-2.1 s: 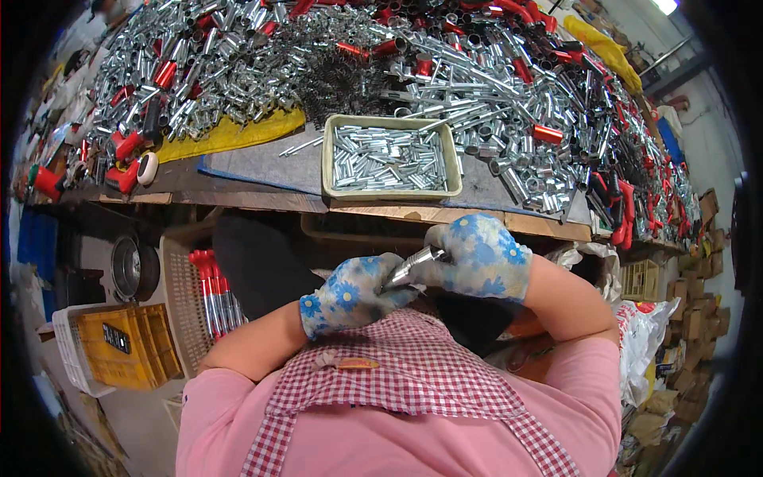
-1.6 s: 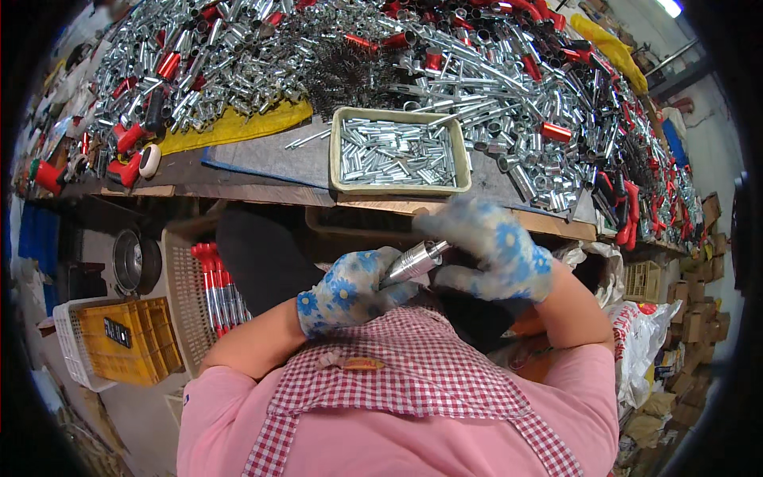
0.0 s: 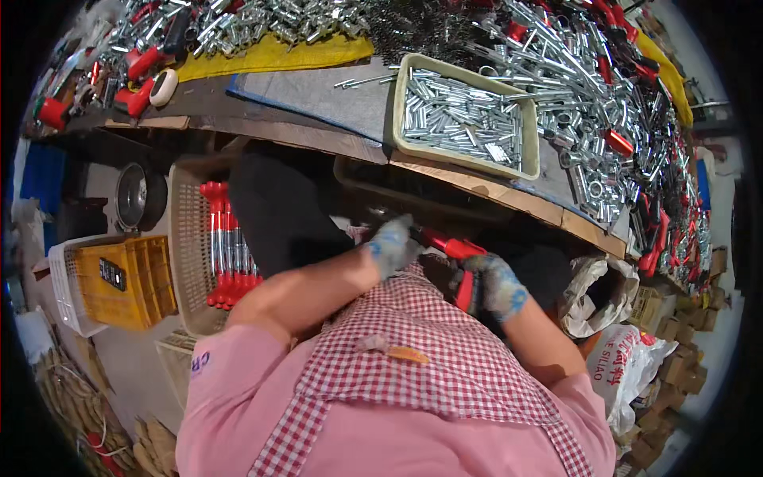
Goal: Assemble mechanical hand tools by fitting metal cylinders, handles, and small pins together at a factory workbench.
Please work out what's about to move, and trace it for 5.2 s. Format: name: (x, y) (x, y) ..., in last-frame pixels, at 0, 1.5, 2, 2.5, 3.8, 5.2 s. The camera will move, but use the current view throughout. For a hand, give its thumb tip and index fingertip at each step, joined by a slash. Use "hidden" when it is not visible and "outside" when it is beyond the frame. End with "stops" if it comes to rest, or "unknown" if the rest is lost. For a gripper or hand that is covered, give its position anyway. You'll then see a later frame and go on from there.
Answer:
stepped steel cylinder: (384, 217) hidden hidden (377, 199) (218, 202) hidden
red-handled tool body with chrome barrel: (453, 248) hidden hidden (447, 258) (251, 262) (247, 253)
left hand: (416, 227)/(420, 221) (417, 252)/(416, 247) (410, 255)/(408, 252) (356, 167)/(370, 168) (253, 263)/(259, 260) (221, 219)/(218, 220)
right hand: (462, 269)/(450, 251) (411, 221)/(402, 224) (402, 229)/(399, 232) (478, 304)/(455, 271) (273, 302)/(271, 292) (580, 140)/(590, 129)

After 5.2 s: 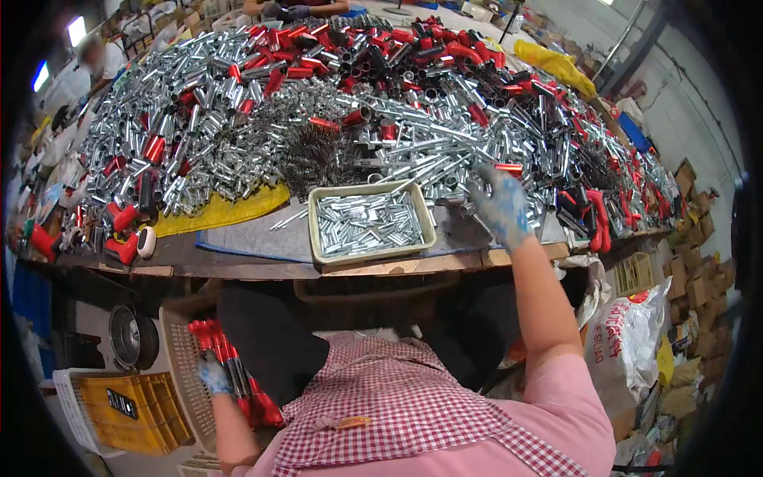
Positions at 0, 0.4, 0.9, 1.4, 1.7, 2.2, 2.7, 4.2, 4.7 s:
slim steel inner tube: hidden hidden hidden hidden (464, 212) (466, 221) (422, 268) (464, 258) (441, 266)
short steel sleeve: hidden hidden hidden hidden hidden (188, 178) (350, 239) (431, 241) (418, 267)
left hand: (209, 355)/(205, 357) (216, 294)/(210, 284) (176, 206)/(162, 196) (164, 180)/(159, 180) (155, 176)/(143, 182) (180, 169)/(188, 166) (349, 247)/(344, 212) (369, 234)/(368, 214) (406, 281)/(413, 254)
right hand: (463, 189)/(470, 174) (450, 134)/(456, 132) (470, 114)/(475, 107) (508, 111)/(511, 103) (468, 210)/(474, 189) (475, 203)/(449, 202) (419, 264)/(404, 274) (464, 268)/(457, 245) (428, 281)/(429, 255)

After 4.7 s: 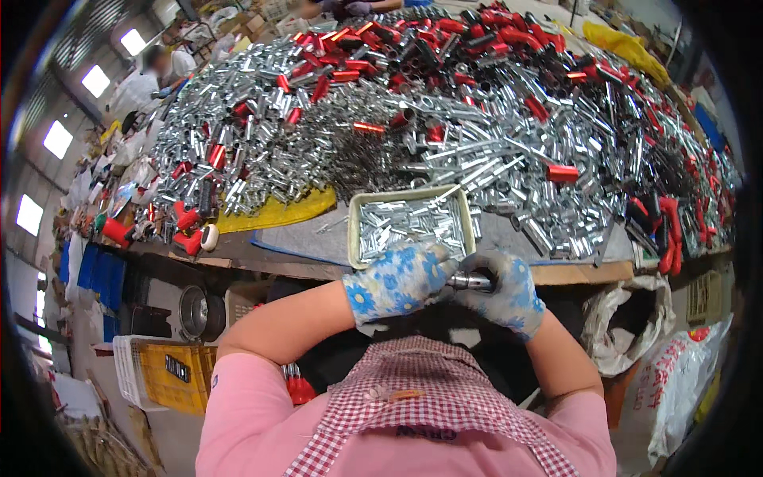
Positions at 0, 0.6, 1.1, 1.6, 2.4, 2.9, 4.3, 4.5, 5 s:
slim steel inner tube: (479, 283) (485, 263) (486, 253) (477, 254) (473, 260) (471, 252) hidden hidden hidden
short steel sleeve: (455, 280) (464, 261) (476, 242) (445, 236) (441, 240) (444, 236) hidden hidden hidden
long chrome outer tube: hidden hidden hidden hidden hidden (423, 77) (412, 332) (418, 318) (450, 298)
left hand: (442, 293)/(452, 266) (449, 276)/(462, 253) (474, 228)/(490, 194) (504, 88)/(501, 66) (515, 107)/(489, 91) (415, 91)/(402, 85) (408, 297)/(408, 319) (409, 280)/(405, 275) (378, 218)/(385, 203)
right hand: (462, 296)/(468, 269) (466, 281)/(464, 261) (471, 260)/(475, 245) (469, 262)/(470, 249) (466, 268)/(469, 251) (467, 260)/(469, 250) (418, 357)/(422, 308) (424, 342)/(426, 316) (454, 326)/(460, 301)

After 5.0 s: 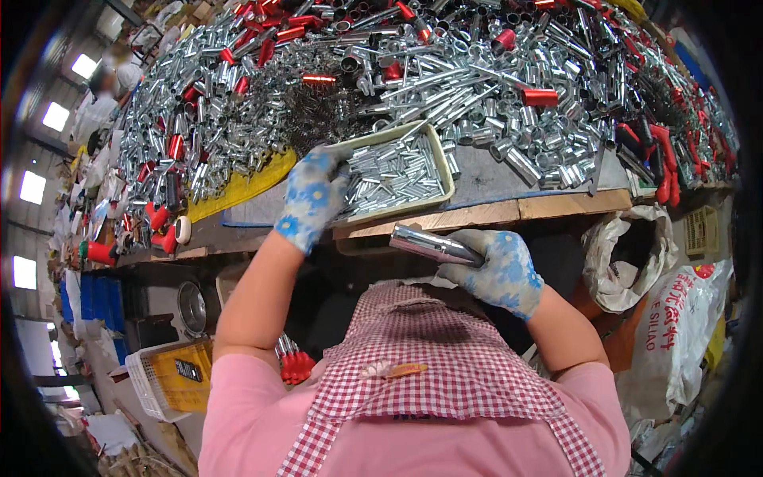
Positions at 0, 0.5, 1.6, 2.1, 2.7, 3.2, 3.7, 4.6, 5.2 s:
long chrome outer tube: (434, 246) (437, 266) (452, 241) (460, 222) (423, 237) (384, 262) (337, 292) (334, 312) hidden
red metal sleeve: (392, 72) (392, 72) hidden (380, 169) (393, 232) (338, 223) (314, 229) (332, 240) (355, 242)
left hand: (343, 172)/(348, 154) (420, 278)/(420, 267) (402, 63)/(384, 52) (363, 191)/(347, 159) (397, 255)/(400, 216) (330, 237)/(365, 210) (312, 255)/(341, 238) (323, 264)/(349, 259) (369, 270)/(361, 252)
right hand: (443, 277)/(447, 248) (434, 289)/(440, 264) (474, 287)/(468, 243) (478, 269)/(465, 235) (443, 284)/(429, 246) (411, 298)/(397, 262) (361, 277)/(364, 264) (365, 73)/(369, 62) (387, 60)/(384, 53)

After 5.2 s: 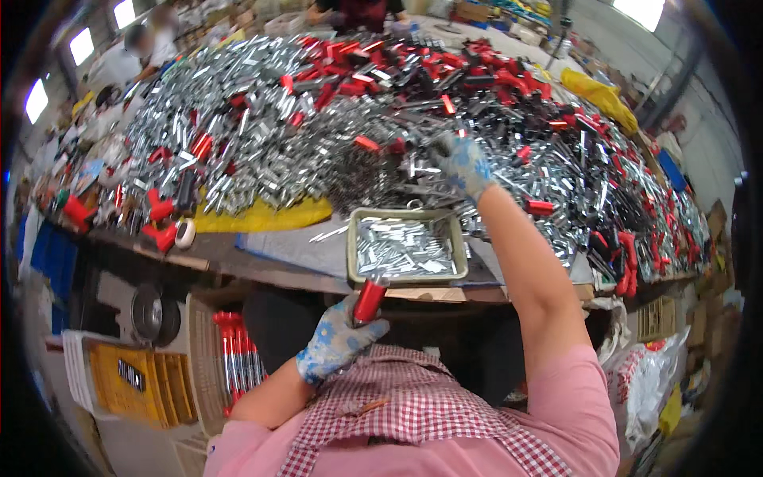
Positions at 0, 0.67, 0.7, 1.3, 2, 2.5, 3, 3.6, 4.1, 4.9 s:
red metal sleeve: (370, 301) (404, 307) (403, 308) (387, 282) (384, 270) (338, 262) (331, 265) (327, 259) (358, 277) (327, 258)
dark coil spring: (420, 141) (413, 200) (412, 203) (404, 265) (415, 246) (349, 234) (335, 236) (330, 232) (388, 257) (339, 232)
red and black pistol-grip handle: hidden hidden hidden hidden hidden hidden hidden (431, 81) (491, 275) (563, 316)
left hand: (388, 326)/(378, 310) (406, 319)/(401, 299) (407, 320)/(403, 298) (401, 298)/(389, 280) (391, 289)/(377, 270) (353, 276)/(342, 270) (349, 278)/(340, 282) (346, 274)/(339, 279) (358, 291)/(346, 278) (343, 275)/(327, 256)
right hand: (436, 153)/(433, 145) (442, 313)/(421, 297) (442, 312)/(421, 295) (442, 312)/(440, 245) (430, 307)/(427, 235) (388, 259)/(370, 215) (427, 98)/(442, 91) (438, 96)/(433, 90) (516, 256)/(482, 241) (585, 309)/(570, 284)

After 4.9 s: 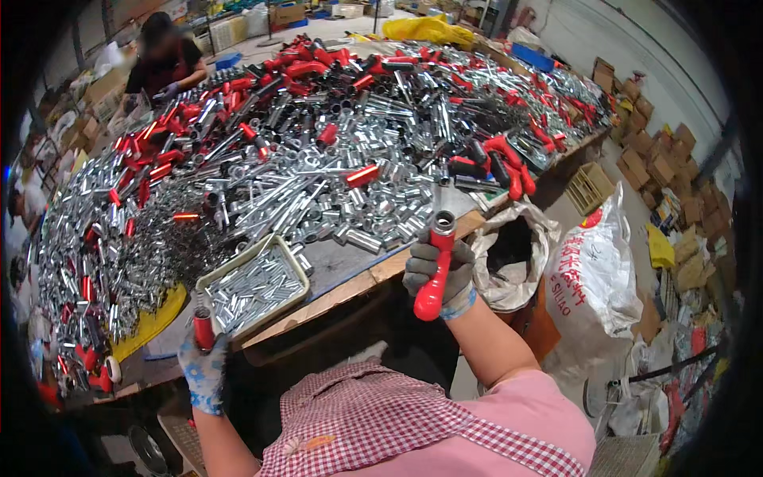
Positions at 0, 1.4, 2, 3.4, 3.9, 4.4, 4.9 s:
long chrome outer tube: hidden hidden (314, 396) (321, 395) (312, 395) (293, 395) (280, 384)
red metal sleeve: (204, 330) (337, 345) (322, 329) (298, 347) (285, 349) (263, 354) (247, 343)
dark coil spring: (200, 303) (361, 308) (333, 299) (290, 321) (275, 323) (249, 330) (228, 314)
red and black pistol-grip handle: (435, 268) (386, 380) (377, 387) (494, 210) (465, 205) (485, 216) (492, 237)
left hand: (223, 337)/(205, 328) (336, 380)/(327, 350) (345, 364)/(342, 354) (323, 365)/(320, 361) (311, 362)/(307, 359) (289, 364)/(282, 358) (273, 351)/(265, 346)
right hand: (458, 246)/(423, 233) (370, 350)/(343, 380) (357, 357)/(347, 391) (494, 194)/(491, 190) (465, 188)/(465, 186) (497, 198)/(479, 196) (509, 215)/(486, 208)

